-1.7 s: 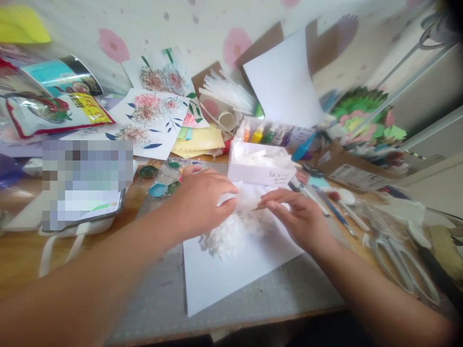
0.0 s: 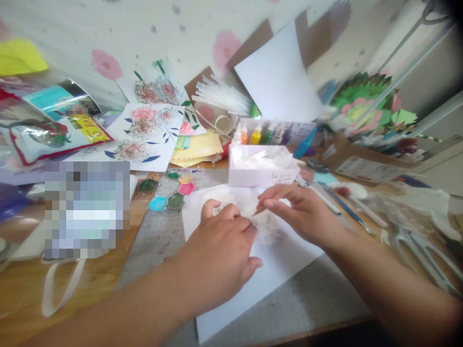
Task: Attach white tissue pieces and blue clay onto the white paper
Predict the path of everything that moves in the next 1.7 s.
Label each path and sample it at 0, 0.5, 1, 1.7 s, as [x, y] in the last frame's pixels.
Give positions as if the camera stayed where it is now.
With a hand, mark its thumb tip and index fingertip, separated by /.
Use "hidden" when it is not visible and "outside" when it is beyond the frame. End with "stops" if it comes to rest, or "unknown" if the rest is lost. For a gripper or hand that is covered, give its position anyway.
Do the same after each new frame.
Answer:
thin metal tweezers: [265, 208] [259, 215] [261, 211] outside
left hand: [263, 260]/[255, 245] [258, 259]/[255, 250] [236, 217]/[235, 228] [252, 243]/[259, 228]
right hand: [263, 203]/[264, 212] [252, 207]/[257, 217] [252, 210]/[254, 219] outside

